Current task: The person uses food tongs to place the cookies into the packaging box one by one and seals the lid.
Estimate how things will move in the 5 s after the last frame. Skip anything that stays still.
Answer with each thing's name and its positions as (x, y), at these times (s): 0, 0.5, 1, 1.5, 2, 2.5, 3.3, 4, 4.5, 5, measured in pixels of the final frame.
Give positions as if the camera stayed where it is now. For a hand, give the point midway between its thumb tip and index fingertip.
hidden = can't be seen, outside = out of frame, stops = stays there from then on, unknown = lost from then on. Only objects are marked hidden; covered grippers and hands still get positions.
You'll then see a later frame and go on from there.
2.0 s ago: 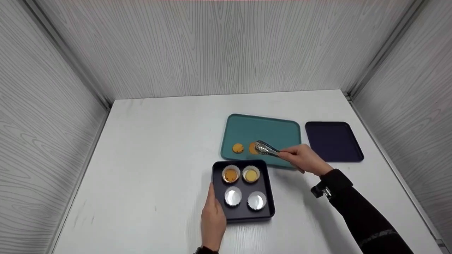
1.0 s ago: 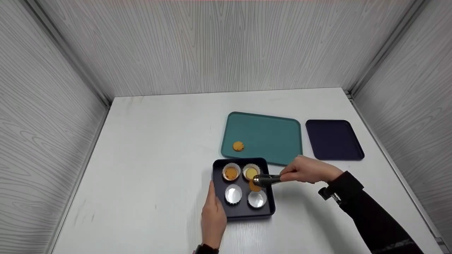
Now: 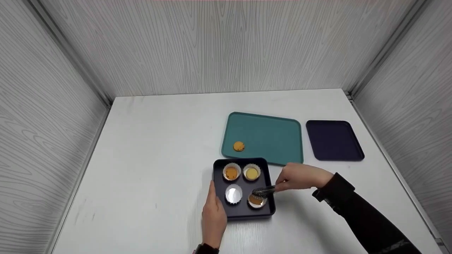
metal food tongs: (272, 189) (271, 186) (269, 176) (271, 160) (269, 150) (265, 149) (259, 149) (255, 148) stops
right hand: (274, 188) (272, 184) (271, 177) (271, 161) (268, 151) (262, 149) (255, 150) (252, 147) stops

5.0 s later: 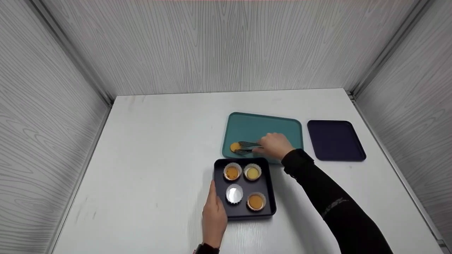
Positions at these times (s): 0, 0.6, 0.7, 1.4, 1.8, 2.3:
metal food tongs: (254, 147) (256, 147) (257, 145) (257, 133) stops
orange cookie with dark chips: (235, 147) (244, 127) stops
right hand: (252, 146) (256, 148) (257, 146) (254, 136) (252, 133) (256, 135)

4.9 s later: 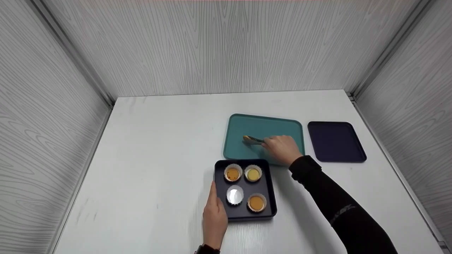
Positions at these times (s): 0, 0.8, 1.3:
metal food tongs: (263, 143) (262, 147) (259, 157)
orange cookie with dark chips: (247, 139) (243, 143) (238, 154)
right hand: (263, 143) (262, 146) (260, 155)

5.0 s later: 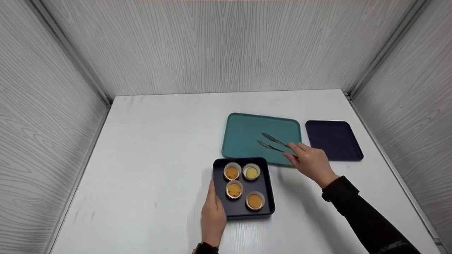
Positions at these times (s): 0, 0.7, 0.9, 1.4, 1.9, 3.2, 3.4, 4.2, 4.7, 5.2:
metal food tongs: (280, 146) (288, 162) (290, 166) (290, 173) (287, 178) (285, 189) stops
right hand: (283, 148) (291, 164) (292, 169) (293, 176) (293, 182) (292, 178) (301, 163) (334, 159) (334, 161) (333, 150)

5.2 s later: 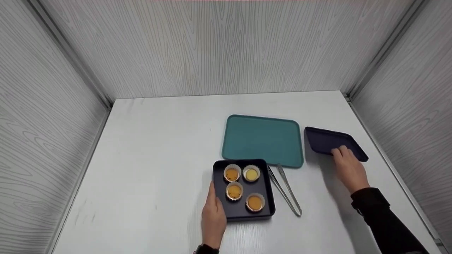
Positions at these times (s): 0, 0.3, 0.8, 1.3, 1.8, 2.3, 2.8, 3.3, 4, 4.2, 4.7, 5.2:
dark navy square box lid: (335, 143) (336, 141) (329, 135) (316, 135) (306, 136) (291, 141) (273, 149) (266, 153) (258, 153) (256, 152) (255, 151) (252, 150)
left hand: (212, 185) (212, 185) (212, 185) (213, 184) (213, 184) (216, 167) (231, 154) (230, 153) (224, 155) (221, 154) stops
right hand: (332, 152) (334, 147) (328, 138) (317, 134) (307, 135) (296, 137) (277, 145) (270, 149) (272, 145) (277, 140) (281, 136) (276, 143)

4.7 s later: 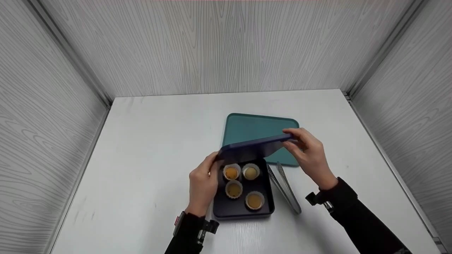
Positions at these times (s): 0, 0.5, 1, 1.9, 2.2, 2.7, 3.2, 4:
dark navy square box lid: (254, 149) (251, 148) (248, 150) (243, 167) (242, 173) (243, 180) stops
left hand: (217, 154) (217, 153) (214, 150) (211, 157) (212, 165) (214, 174) (214, 175) (214, 169)
right hand: (280, 135) (276, 142) (275, 146) (267, 150) (264, 154) (263, 163) stops

